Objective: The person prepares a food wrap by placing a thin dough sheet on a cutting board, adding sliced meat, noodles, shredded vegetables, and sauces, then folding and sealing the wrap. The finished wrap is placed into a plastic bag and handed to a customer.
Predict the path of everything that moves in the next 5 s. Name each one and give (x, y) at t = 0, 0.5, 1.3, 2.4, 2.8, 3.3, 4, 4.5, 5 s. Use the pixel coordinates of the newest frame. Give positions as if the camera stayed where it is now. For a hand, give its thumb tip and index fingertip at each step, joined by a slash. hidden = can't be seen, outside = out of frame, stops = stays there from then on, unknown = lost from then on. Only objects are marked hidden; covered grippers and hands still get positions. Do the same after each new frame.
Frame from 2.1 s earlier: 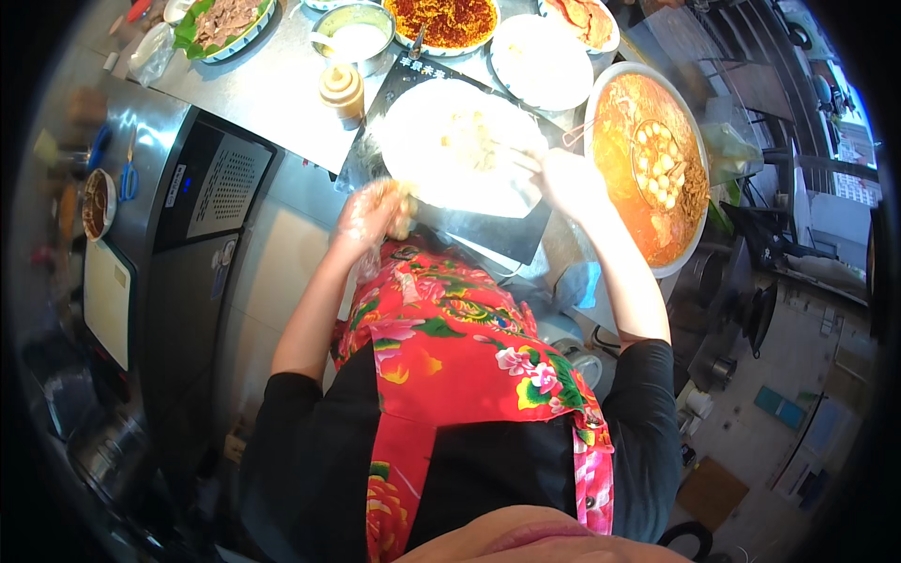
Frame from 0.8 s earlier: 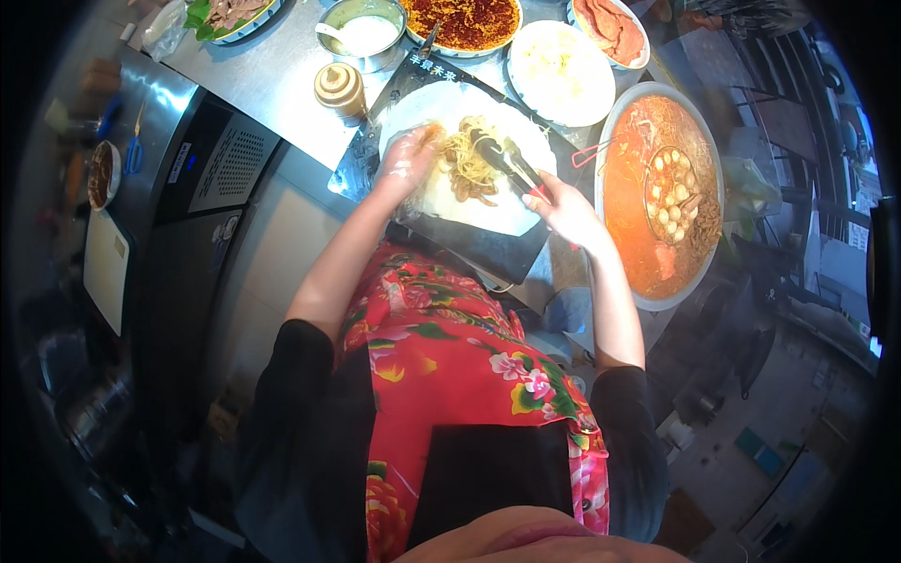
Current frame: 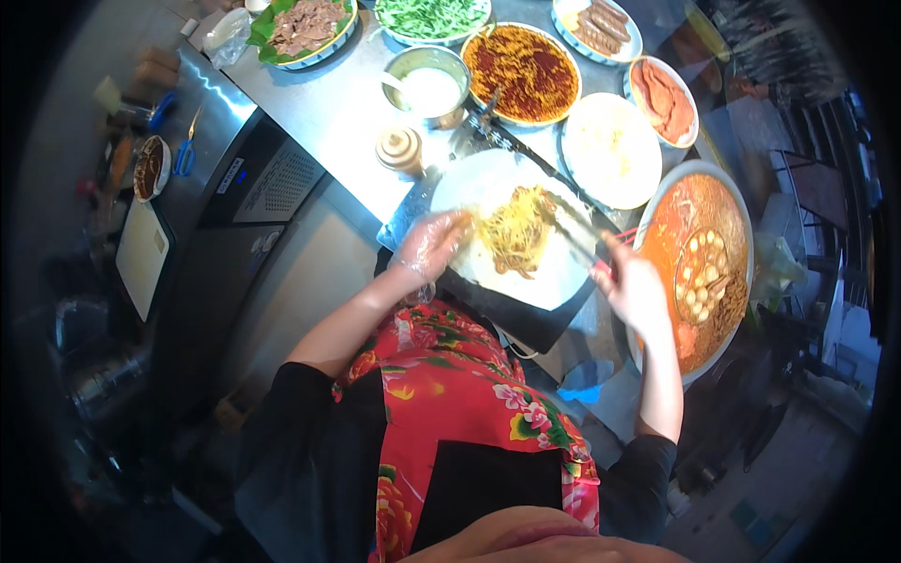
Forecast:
metal tongs with red handles: (583, 235) (473, 1) (547, 268) (475, 17) outside (543, 255) (625, 161) (618, 179) (618, 179)
squeeze bottle of brown sauce: (401, 151) (401, 151) (401, 151) (401, 151) (401, 151) (401, 151) (401, 151) (410, 169) (499, 249)
portion of green shredded cucumber: hidden (467, 5) (529, 231) (523, 241) (523, 241) (523, 241) hidden hidden hidden
portion of green shredded cucumber: hidden hidden hidden (484, 15) outside (540, 215) (537, 213) hidden hidden
left hand: (459, 231)/(467, 217) (359, 230)/(371, 220) (378, 212)/(391, 207) (297, 211)/(304, 200) (320, 201)/(331, 196) (384, 222)/(394, 217) (392, 247)/(403, 242) (384, 133)/(404, 133) (489, 112)/(509, 95)
right hand: (592, 263)/(602, 224) (503, 23)/(504, 18) (555, 308)/(579, 276) (488, 44)/(513, 38) (507, 35)/(531, 21) (535, 290)/(565, 273) (610, 179)/(637, 172) (439, 162)/(397, 173) (525, 230)/(474, 224)

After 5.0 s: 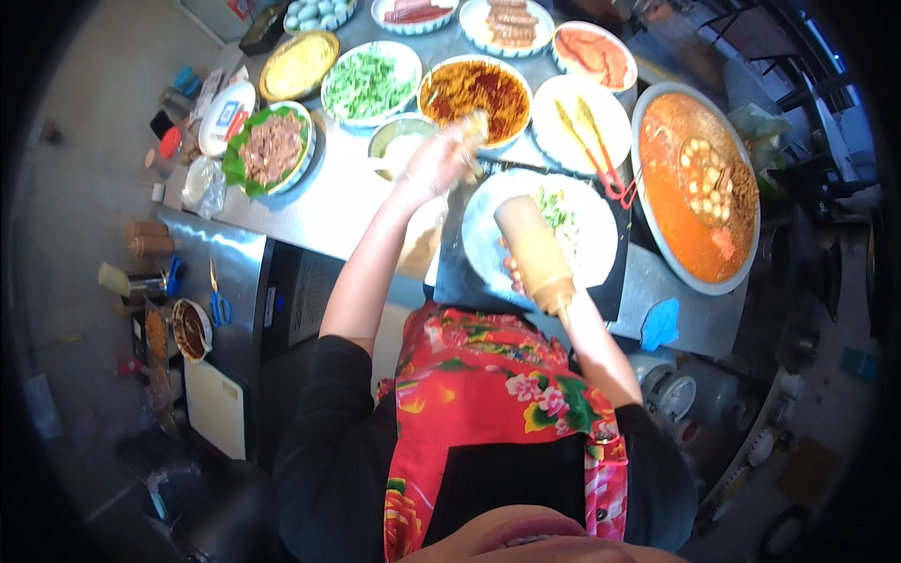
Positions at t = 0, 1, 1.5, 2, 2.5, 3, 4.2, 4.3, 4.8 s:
squeeze bottle of brown sauce: (534, 253) (580, 261) (576, 261) (574, 264) (573, 268) (584, 237) (598, 191) stops
left hand: (467, 150)/(475, 127) (481, 246)/(484, 244) (484, 245)/(485, 244) (482, 246)/(487, 242) (481, 246)/(486, 242) (483, 246)/(487, 243) (462, 269)/(468, 256) stops
right hand: (544, 228)/(502, 245) (605, 239)/(556, 233) (603, 238)/(555, 234) (598, 241)/(553, 237) (598, 242)/(549, 239) (612, 219)/(569, 206) (605, 189)/(598, 165) stops

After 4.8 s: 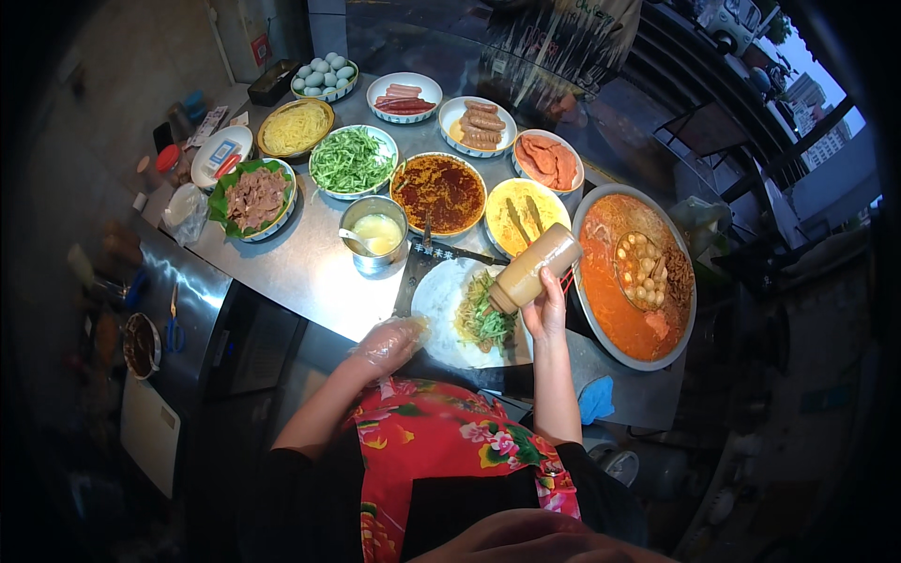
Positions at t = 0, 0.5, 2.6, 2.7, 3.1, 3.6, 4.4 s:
squeeze bottle of brown sauce: (535, 267) (537, 263) (552, 266) (549, 269) (553, 273) (379, 302) (383, 288)
white spoon: (355, 236) (355, 236) (355, 236) (355, 236) (355, 236) (355, 236) (375, 224)
left hand: (415, 340)/(423, 329) (414, 340)/(421, 331) (403, 321)/(410, 312) (404, 321)/(411, 312) (401, 321)/(410, 313) (352, 285)/(360, 277) (320, 305)/(329, 301)
right hand: (542, 271)/(537, 252) (546, 263)/(544, 246) (540, 271)/(568, 253) (538, 271)/(566, 252) (543, 273)/(568, 260) (396, 297)/(380, 300) (383, 226)/(389, 232)

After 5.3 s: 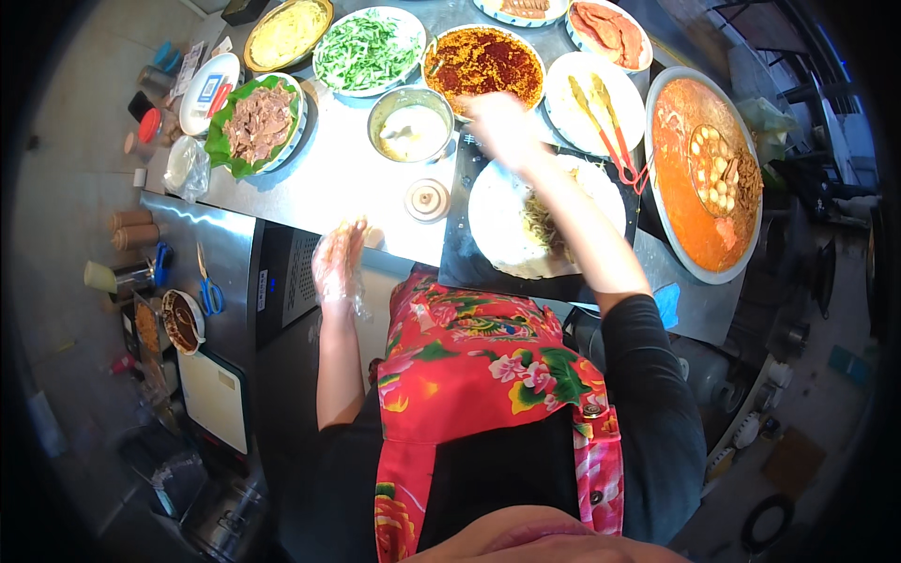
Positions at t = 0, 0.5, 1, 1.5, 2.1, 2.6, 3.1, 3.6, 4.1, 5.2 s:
metal tongs with red handles: (605, 125) (602, 94) (553, 91) (591, 228) (575, 231) (600, 226) (596, 258) (596, 220) (573, 222) (585, 231)
left hand: (343, 234)/(348, 221) (344, 246)/(350, 238) (361, 252)/(369, 244) (462, 247)/(469, 234) (538, 264)/(555, 243) (522, 212)/(518, 194) (529, 176)/(538, 162) (506, 226)/(507, 210) (511, 205)/(508, 190) (534, 174)/(552, 162)
right hand: (480, 122)/(470, 103) (602, 101)/(609, 85) (558, 108)/(566, 99) (594, 239)/(602, 212) (581, 239)/(581, 209) (586, 248)/(602, 221) (593, 272)/(602, 234) (595, 242)/(600, 217) (571, 230)/(582, 193) (584, 261)/(597, 227)

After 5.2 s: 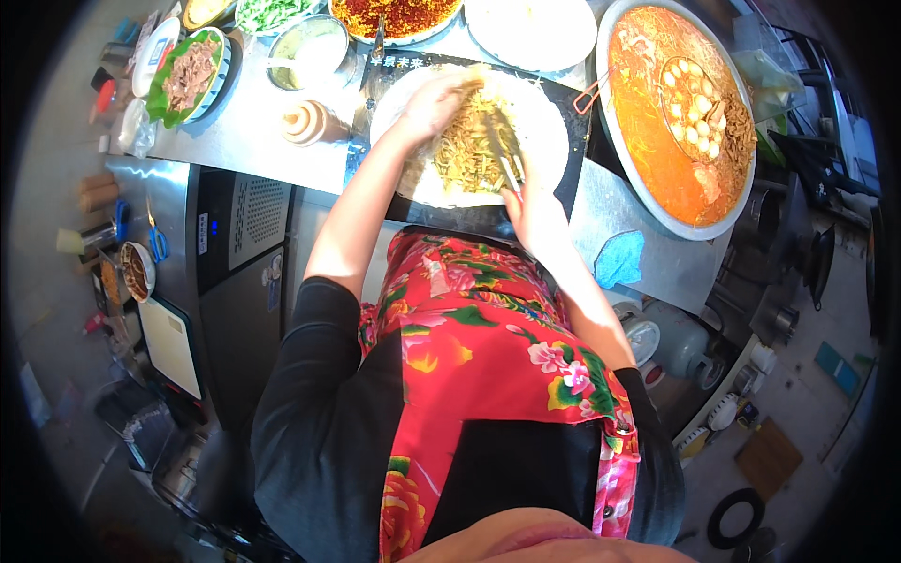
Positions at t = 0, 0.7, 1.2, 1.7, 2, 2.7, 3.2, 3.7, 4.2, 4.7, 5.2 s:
metal tongs with red handles: (507, 155) (490, 144) (491, 154) (597, 192) (632, 175) (670, 124) (669, 122) (797, 144) (702, 132) (750, 133) (534, 143)
wire strainer ladle with red handle: (598, 84) (598, 84) (598, 84) (614, 76) (646, 60) (688, 124) (678, 117) (770, 82) (726, 128) (749, 118) (499, 147)
portion of braised meat slices: hidden hidden hidden hidden (641, 40) (666, 102) (664, 99) (682, 104) (702, 110) (747, 99) (505, 121)
left hand: (456, 98)/(479, 85) (425, 181)/(433, 162) (429, 150)/(435, 130) (594, 88)/(589, 99) (577, 75)/(576, 87) (604, 136)/(598, 150) (600, 133)/(589, 144) (689, 80)/(667, 79) (638, 127)/(617, 142) (650, 115)/(630, 126) (397, 232)/(383, 241)
right hand: (517, 198)/(535, 159) (509, 177)/(520, 134) (520, 183)/(519, 135) (601, 227)/(624, 191) (633, 207)/(653, 176) (674, 154)/(688, 137) (669, 151)/(684, 134) (801, 152)/(812, 129) (711, 166)/(723, 145) (751, 173)/(766, 151) (566, 186)/(567, 145)

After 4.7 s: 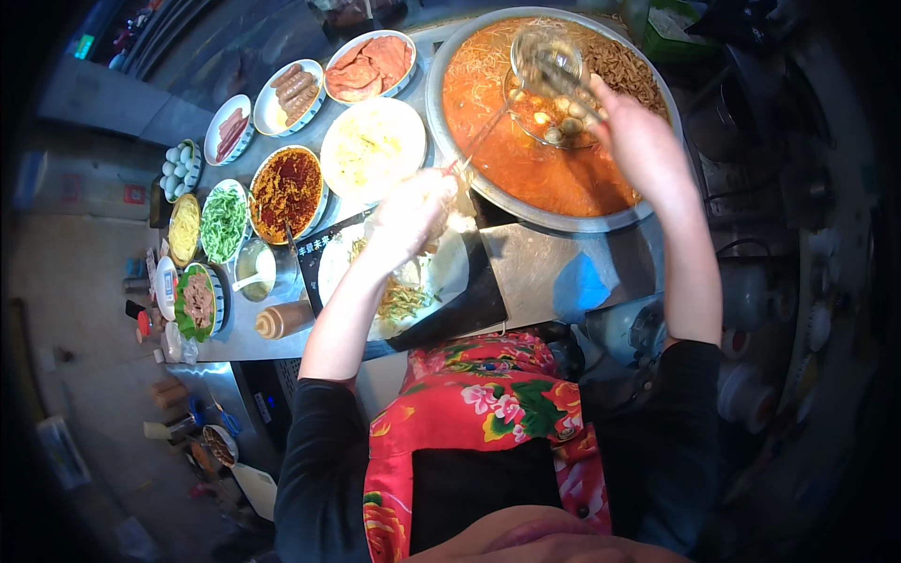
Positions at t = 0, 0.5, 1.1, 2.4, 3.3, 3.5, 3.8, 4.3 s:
metal tongs with red handles: (577, 89) (425, 249) (415, 270) (391, 201) (436, 125) (384, 151) (396, 162) (396, 162)
wire strainer ladle with red handle: (503, 113) (365, 287) (324, 301) (283, 325) (385, 286) (493, 239) (499, 218) (412, 283)
portion of braised meat slices: (548, 65) (405, 242) (397, 275) (389, 266) stops
left hand: (448, 186)/(449, 202) (356, 364)/(353, 373) (336, 364)/(335, 363) (336, 371)/(338, 375) (446, 299)/(458, 312) (532, 250)/(540, 260) (538, 258)/(551, 256) (435, 341)/(436, 343)
right hand: (598, 128)/(597, 91) (459, 269)/(443, 237) (442, 275)/(424, 256) (410, 201)/(409, 189) (450, 159)/(436, 121) (388, 160)/(376, 132) (370, 225)/(365, 208) (433, 319)/(430, 314)

